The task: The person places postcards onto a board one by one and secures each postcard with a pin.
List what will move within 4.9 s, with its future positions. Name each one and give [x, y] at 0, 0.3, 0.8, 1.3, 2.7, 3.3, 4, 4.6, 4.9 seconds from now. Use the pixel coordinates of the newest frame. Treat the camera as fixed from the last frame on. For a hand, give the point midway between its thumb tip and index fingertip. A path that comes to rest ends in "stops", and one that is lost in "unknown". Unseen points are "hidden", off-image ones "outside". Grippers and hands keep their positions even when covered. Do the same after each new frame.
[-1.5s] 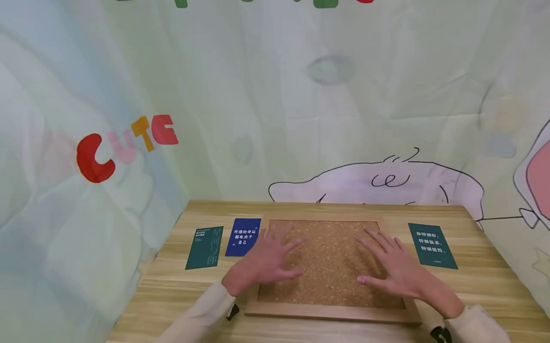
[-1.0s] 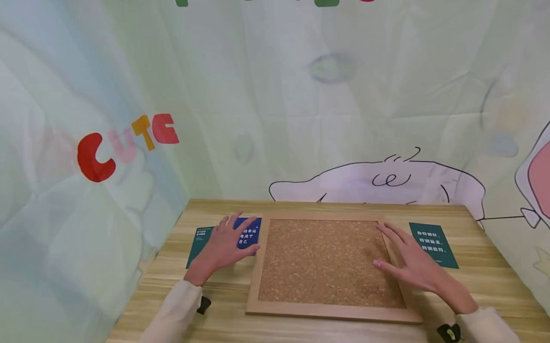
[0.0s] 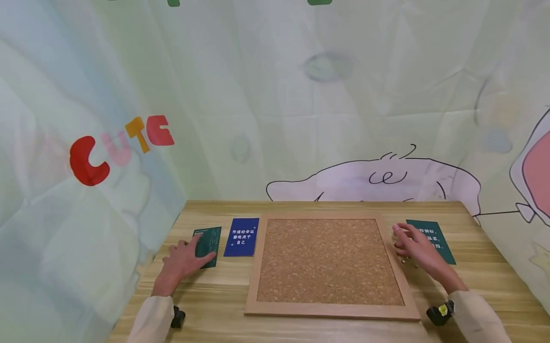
dark green postcard with small text: [205, 247] [203, 248] [202, 251] [201, 252] [214, 238] [256, 226] [280, 234] [282, 241] [282, 241]
left hand: [198, 243] [198, 247] [194, 247] [191, 247] [207, 232] [247, 218] [271, 225] [271, 232] [272, 233]
right hand: [383, 225] [379, 223] [376, 228] [375, 233] stops

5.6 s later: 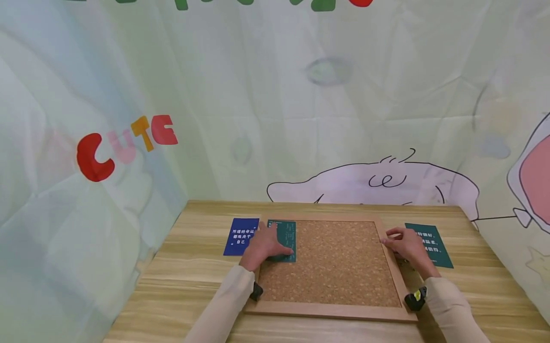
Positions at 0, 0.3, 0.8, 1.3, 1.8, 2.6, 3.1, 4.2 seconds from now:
right hand: [372, 236] [372, 236] [372, 236] [372, 237] [373, 236] [391, 258] [399, 267] [396, 262]

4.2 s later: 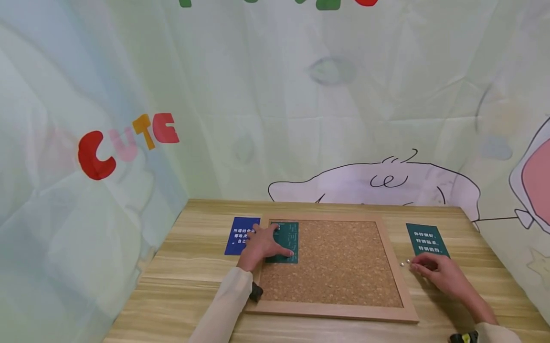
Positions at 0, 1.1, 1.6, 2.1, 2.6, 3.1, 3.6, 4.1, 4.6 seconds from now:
small gold push pin: [412, 266] [359, 222] [324, 218] [302, 220] [298, 223] stops
right hand: [397, 263] [347, 222] [313, 218] [292, 219] [288, 222] stops

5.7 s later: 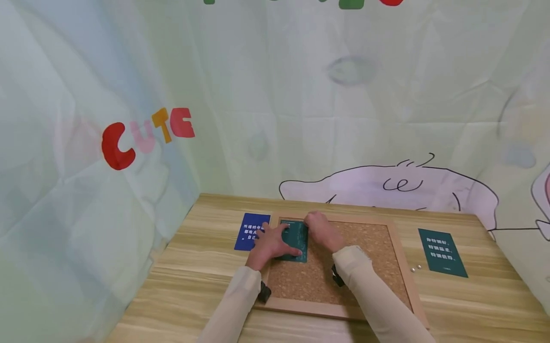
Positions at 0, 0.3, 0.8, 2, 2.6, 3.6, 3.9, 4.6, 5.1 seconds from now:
left hand: [284, 236] [283, 236] [284, 236] [283, 236] [284, 236] [283, 236] [284, 235] [279, 229] [248, 225]
right hand: [298, 226] [297, 226] [298, 228] [302, 218] [377, 209] [390, 224] [385, 231] [384, 237] [384, 237]

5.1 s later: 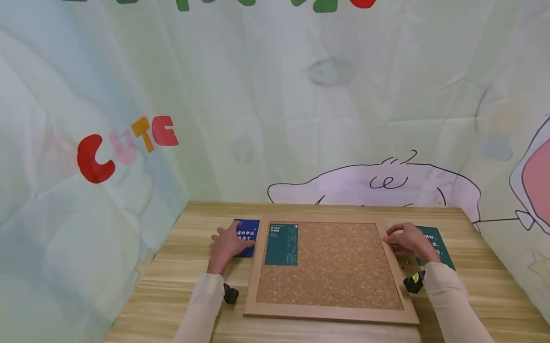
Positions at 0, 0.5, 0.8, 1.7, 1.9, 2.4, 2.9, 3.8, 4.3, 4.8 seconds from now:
blue postcard with white text: [243, 238] [243, 239] [244, 238] [239, 233] [246, 229] [268, 226] [294, 229] [319, 244] [322, 247] [323, 248]
left hand: [237, 231] [235, 232] [235, 232] [231, 227] [237, 223] [259, 220] [283, 224] [303, 237] [309, 239] [311, 241]

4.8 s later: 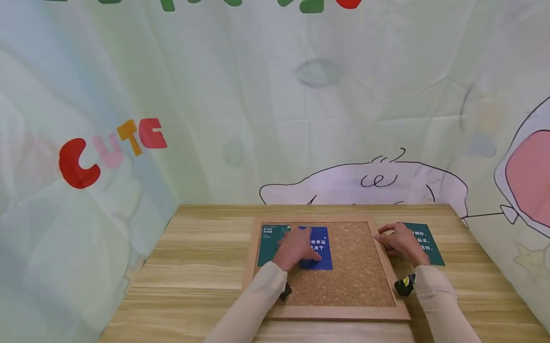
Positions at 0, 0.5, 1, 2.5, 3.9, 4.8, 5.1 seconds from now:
small gold push pin: hidden hidden hidden [399, 260] [399, 258] [370, 223] [354, 223]
right hand: [365, 234] [366, 234] [366, 234] [374, 237] [386, 258] [359, 224] [343, 224]

